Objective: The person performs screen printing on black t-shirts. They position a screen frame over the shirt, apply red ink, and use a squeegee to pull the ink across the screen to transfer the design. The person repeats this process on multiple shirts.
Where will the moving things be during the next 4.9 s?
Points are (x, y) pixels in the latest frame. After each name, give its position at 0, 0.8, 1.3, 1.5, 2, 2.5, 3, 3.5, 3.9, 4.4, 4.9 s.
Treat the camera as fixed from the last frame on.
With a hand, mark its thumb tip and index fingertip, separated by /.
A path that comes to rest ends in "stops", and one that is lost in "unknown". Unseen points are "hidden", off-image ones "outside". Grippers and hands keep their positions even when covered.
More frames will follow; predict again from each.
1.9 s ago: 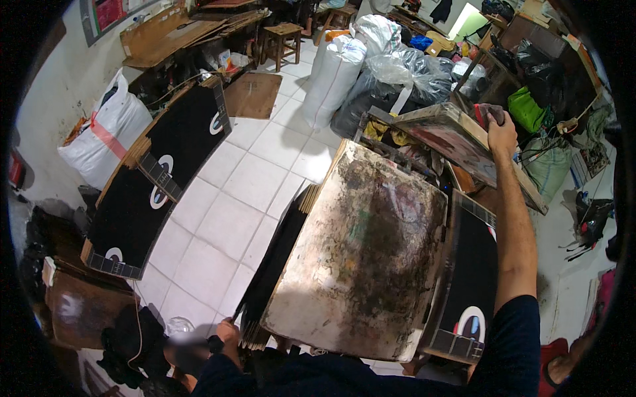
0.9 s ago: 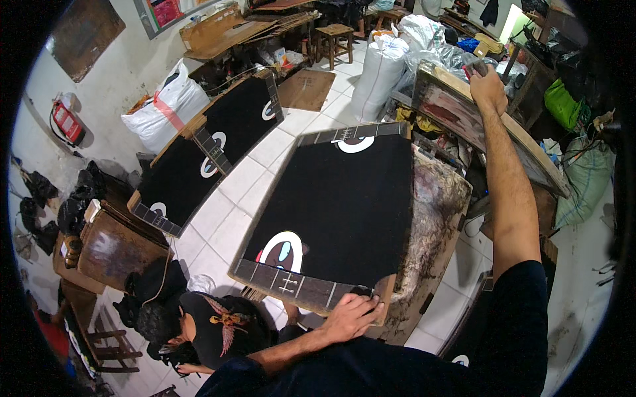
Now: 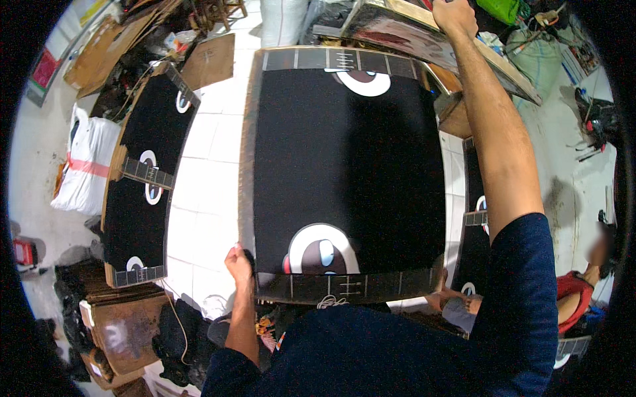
hinged wooden screen printing frame: (437, 42) (442, 43) (444, 52) (433, 37) (408, 116) (388, 122) (387, 121) (387, 119) (386, 120) (387, 120) (392, 117)
small ink-stained squeegee: (437, 3) hidden hidden hidden (394, 117) (357, 90) (357, 88) (368, 113) (370, 112) (372, 123) (390, 142)
black t-shirt on a board: (346, 174) (355, 190) (354, 186) (354, 181) (348, 189) stops
left hand: (236, 244)/(244, 254) (276, 250)/(253, 247) (275, 243)/(248, 238) (277, 235)/(253, 235) (324, 139)/(340, 144) (345, 188)/(322, 157) (347, 189)/(322, 157) (343, 184)/(325, 156) (346, 185)/(327, 158) (346, 185)/(328, 158) (357, 170)/(340, 142)
right hand: outside outside outside outside (398, 118)/(399, 111) (363, 95)/(358, 86) (362, 94)/(357, 85) (375, 115)/(370, 107) (374, 114)/(369, 106) (379, 129)/(372, 117) (388, 141)/(392, 130)

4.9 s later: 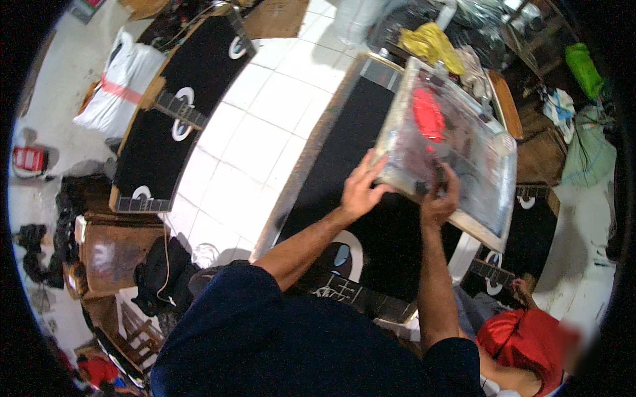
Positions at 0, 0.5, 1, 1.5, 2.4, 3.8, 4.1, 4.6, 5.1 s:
hinged wooden screen printing frame: (449, 149) (481, 90) (506, 92) (508, 85) (506, 88) (529, 101) (532, 98) (523, 97) (455, 155)
small ink-stained squeegee: (436, 175) (535, 72) (559, 55) (553, 42) (518, 21) hidden hidden hidden (446, 151)
black t-shirt on a board: hidden (303, 150) (292, 188) (268, 176) (342, 200) (382, 197) (382, 198) (387, 193) (380, 199)
left hand: (392, 188)/(385, 153) (295, 154)/(282, 149) (269, 239)/(263, 230) (236, 215)/(235, 213) (410, 313)/(421, 302) (278, 239)/(260, 230) (280, 237)/(260, 229) (288, 217)/(266, 204) (359, 149)/(378, 161)
right hand: (435, 172)/(444, 162) (532, 73)/(542, 71) (555, 52)/(572, 58) (550, 40)/(564, 45) (516, 21)/(526, 18) (538, 25)/(548, 29) (541, 11)/(553, 16) (542, 31)/(552, 31) (448, 150)/(454, 144)

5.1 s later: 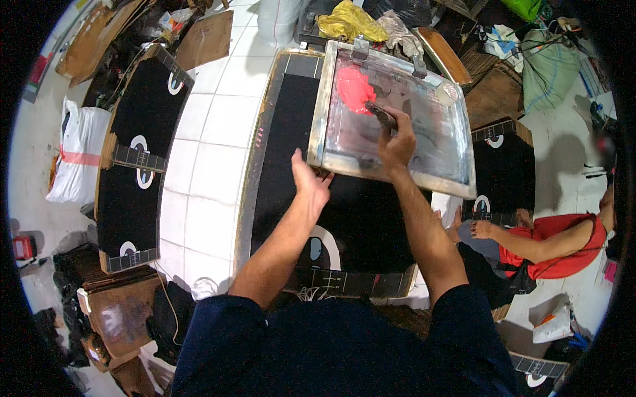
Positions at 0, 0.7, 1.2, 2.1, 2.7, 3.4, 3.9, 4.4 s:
hinged wooden screen printing frame: (393, 117) (381, 116) (383, 115) (381, 116) (389, 119) (425, 34) (435, 36) (423, 34)
small ink-stained squeegee: (382, 116) (358, 103) (359, 103) (354, 79) (381, 135) (468, 0) outside outside
black t-shirt on a board: hidden hidden hidden hidden hidden (256, 180) (257, 193) (221, 190)
left hand: (296, 143)/(321, 148) (327, 188)/(304, 155) (330, 185)/(305, 151) (327, 184)/(312, 156) (334, 170)/(321, 143) (245, 219)/(244, 221) (242, 263)/(239, 256) (193, 215)/(190, 213)
right hand: (384, 115)/(387, 107) (364, 105)/(358, 94) (366, 105)/(361, 98) (358, 81)/(353, 70) (387, 140)/(386, 125) outside outside outside

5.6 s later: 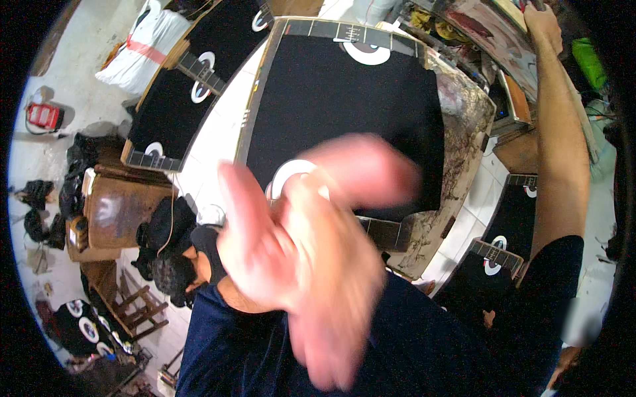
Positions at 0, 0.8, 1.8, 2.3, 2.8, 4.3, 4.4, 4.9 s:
hinged wooden screen printing frame: (507, 45) (525, 68) (526, 70) (527, 72) (453, 107) (445, 103) stops
small ink-stained squeegee: (535, 5) hidden hidden hidden (443, 99) (437, 85) (437, 89) (432, 70)
black t-shirt on a board: (343, 119) (383, 131) (393, 152) (396, 142) (378, 144) stops
left hand: (192, 195)/(338, 162) (257, 140)/(262, 153) (295, 158)/(275, 152) (327, 129)/(303, 112) (365, 109)/(366, 118) (385, 143)/(373, 107) stops
right hand: (531, 5)/(539, 4) (533, 11)/(543, 19) outside/(548, 2) (528, 31)/(535, 33) (446, 104)/(446, 93) (441, 94)/(439, 81) (441, 95)/(440, 82) (434, 77)/(435, 67)

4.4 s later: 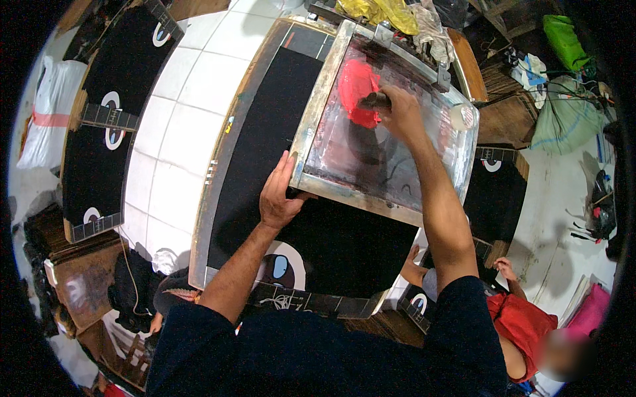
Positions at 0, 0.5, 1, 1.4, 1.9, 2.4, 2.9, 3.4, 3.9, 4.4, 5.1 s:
hinged wooden screen printing frame: (388, 124) (386, 123) (386, 140) (429, 75) (476, 46) (489, 45) (464, 26) (481, 35) (483, 47) (492, 46) (520, 88)
small ink-stained squeegee: (376, 101) (367, 74) (385, 160) (522, 69) (554, 34) (556, 27) outside hidden outside hidden hidden
black t-shirt on a board: hidden hidden hidden (191, 196) (227, 181) (227, 184) (162, 231) (262, 312) (267, 193) (283, 162) (320, 195)
left hand: (314, 194)/(290, 154) (311, 193)/(291, 158) (326, 191)/(308, 154) (286, 101)/(252, 73) (224, 237)/(223, 230) (203, 261)/(202, 253) (142, 204)/(137, 201) (347, 348)/(354, 345) (248, 240)/(227, 223) (167, 238)/(180, 251) (211, 247)/(192, 240)
right hand: (382, 109)/(379, 92) (370, 84)/(371, 70) (387, 160)/(389, 144) (516, 79)/(532, 73) (553, 38)/(568, 38) unknown

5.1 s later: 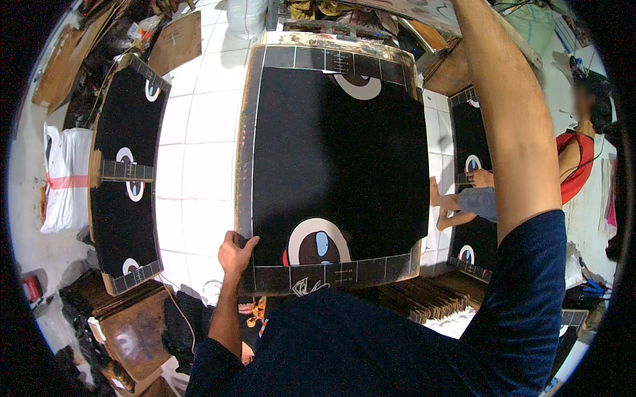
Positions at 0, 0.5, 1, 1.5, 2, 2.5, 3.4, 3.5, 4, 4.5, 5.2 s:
hinged wooden screen printing frame: (437, 12) (444, 15) (428, 41) (407, 74) (370, 89) (366, 88) (366, 89) (366, 88) (366, 87) (386, 75) (389, 1)
small ink-stained squeegee: hidden hidden hidden (393, 56) (337, 58) (336, 62) (351, 78) (343, 67) (353, 90) (386, 79) outside
left hand: (256, 238)/(237, 239) (256, 225)/(233, 221) (257, 223)/(232, 221) (295, 83)/(319, 80) (324, 164)/(293, 134) (323, 165)/(294, 139) (325, 160)/(297, 133) (324, 161)/(297, 134) (321, 160)/(299, 133) (339, 126)/(309, 95) (263, 250)/(264, 247)
right hand: outside outside outside (397, 63)/(399, 56) (345, 63)/(338, 52) (344, 63)/(335, 56) (354, 83)/(350, 72) (346, 69)/(340, 57) (362, 95)/(353, 84) (392, 86)/(388, 73) outside

